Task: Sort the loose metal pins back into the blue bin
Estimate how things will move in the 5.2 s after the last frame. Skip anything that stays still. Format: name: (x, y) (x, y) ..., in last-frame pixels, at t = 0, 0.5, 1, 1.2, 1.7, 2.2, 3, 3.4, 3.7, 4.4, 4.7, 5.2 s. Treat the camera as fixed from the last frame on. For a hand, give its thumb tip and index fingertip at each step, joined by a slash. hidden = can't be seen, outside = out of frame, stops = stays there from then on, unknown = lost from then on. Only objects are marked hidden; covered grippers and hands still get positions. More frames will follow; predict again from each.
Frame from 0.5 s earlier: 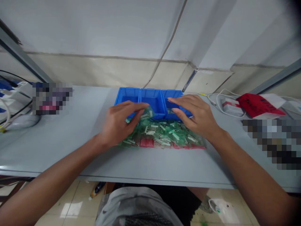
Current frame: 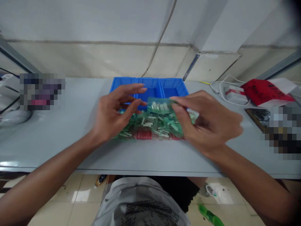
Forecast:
small green bag of pins: (160, 106) (150, 96) (174, 91) (170, 95) (169, 94) (169, 94) hidden hidden hidden hidden hidden hidden
small green bag of pins: hidden hidden hidden hidden hidden (147, 108) (151, 99) (172, 81) (169, 91) stops
left hand: (143, 103)/(146, 87) (144, 102)/(143, 93) (143, 102)/(146, 94) (141, 101)/(145, 93) (148, 131)/(153, 119) (143, 100)/(148, 89) (144, 102)/(144, 100) (143, 95)/(145, 83) (144, 99)/(145, 89) (147, 125)/(155, 117) (146, 123)/(151, 120) (143, 120)/(155, 114)
right hand: (174, 109)/(169, 101) (165, 109)/(163, 97) (179, 85)/(174, 85) (172, 88)/(169, 87) (172, 92)/(167, 95) (154, 122)/(143, 122) (160, 112)/(166, 80) (179, 85)/(188, 65) (172, 88)/(173, 90) (170, 99)/(166, 100) (168, 110)/(168, 110) (175, 114)/(165, 113)

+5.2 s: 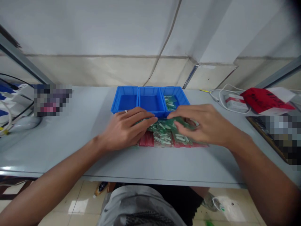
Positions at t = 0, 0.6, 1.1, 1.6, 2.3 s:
small green bag of pins: hidden (149, 108) (162, 107) (155, 115) (171, 102)
left hand: (145, 127)/(157, 122) (147, 109)/(143, 96) (145, 122)/(159, 115) (147, 112)/(145, 103) (148, 109)/(147, 104)
right hand: (176, 123)/(166, 121) (163, 125)/(166, 98) (170, 112)/(169, 91) (164, 120)/(170, 90) (182, 99)/(176, 94)

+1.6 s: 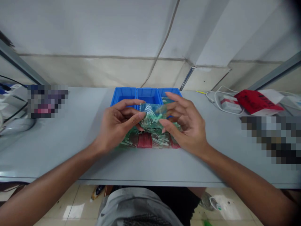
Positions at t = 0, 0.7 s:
small green bag of pins: (153, 117) (169, 104)
right hand: (162, 121)/(168, 92) (179, 100)/(173, 96)

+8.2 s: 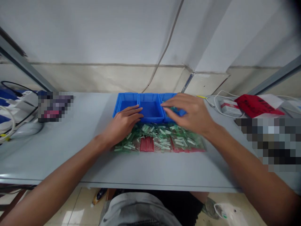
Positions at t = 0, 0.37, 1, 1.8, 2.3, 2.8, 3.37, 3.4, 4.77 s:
small green bag of pins: hidden (148, 130) (145, 130) (149, 114) (184, 97) (168, 109) stops
left hand: (139, 119)/(143, 117) (138, 118)/(144, 117) (140, 118)/(146, 115) (142, 117)/(144, 118) (144, 112)/(144, 104) (143, 113)/(144, 105) (143, 114)/(143, 106) (143, 113)/(143, 106) (139, 121)/(146, 115)
right hand: (165, 110)/(160, 109) (165, 120)/(160, 118) (154, 130)/(145, 127) (166, 117)/(160, 103) (190, 97)/(186, 92) (175, 105)/(171, 100) (168, 122)/(166, 115) (167, 125)/(164, 116) (160, 134)/(158, 127)

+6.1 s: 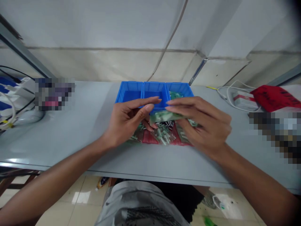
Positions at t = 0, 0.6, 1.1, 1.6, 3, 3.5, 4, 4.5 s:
small green bag of pins: (165, 116) (156, 101) (180, 97) (177, 98) (177, 98) (177, 98) hidden hidden
small green bag of pins: (164, 135) (164, 135) (164, 135) (164, 135) (164, 135) (162, 134) (168, 101) (163, 108)
left hand: (154, 107)/(158, 99) (150, 107)/(152, 113) (146, 103)/(147, 91) (145, 104)/(147, 93) (140, 104)/(145, 99) (144, 109)/(148, 104) (142, 110)/(157, 101) (145, 113)/(154, 109)
right hand: (174, 115)/(166, 112) (170, 116)/(169, 94) (192, 99)/(187, 97) (181, 106)/(178, 106) (169, 93)/(174, 97) (154, 140)/(157, 123) (163, 117)/(160, 115) (167, 113)/(167, 116)

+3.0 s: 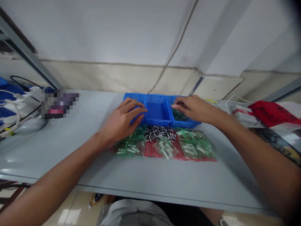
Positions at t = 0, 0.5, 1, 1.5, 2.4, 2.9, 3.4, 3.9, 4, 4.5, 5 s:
small green bag of pins: (166, 149) (165, 147) (172, 116) (168, 123) (181, 110) (177, 111) stops
small green bag of pins: hidden hidden hidden hidden hidden hidden (132, 135) (141, 135) (145, 133) (173, 116) (165, 131)
left hand: (143, 116)/(148, 111) (147, 121)/(151, 115) (145, 122)/(160, 115) (149, 126)/(157, 122) (156, 128)/(161, 119) (152, 128)/(161, 124) (128, 101)/(135, 99) (145, 120)/(151, 115) (144, 121)/(151, 118) (148, 120)/(152, 109) (149, 127)/(164, 124)
right hand: (171, 105)/(175, 109) (157, 153)/(159, 136) (167, 131)/(163, 128) (170, 127)/(170, 130) (188, 111)/(188, 108) (176, 114)/(174, 111) (171, 120)/(165, 110) (151, 154)/(144, 141) (158, 145)/(149, 137) (181, 115)/(177, 112) (171, 123)/(167, 118)

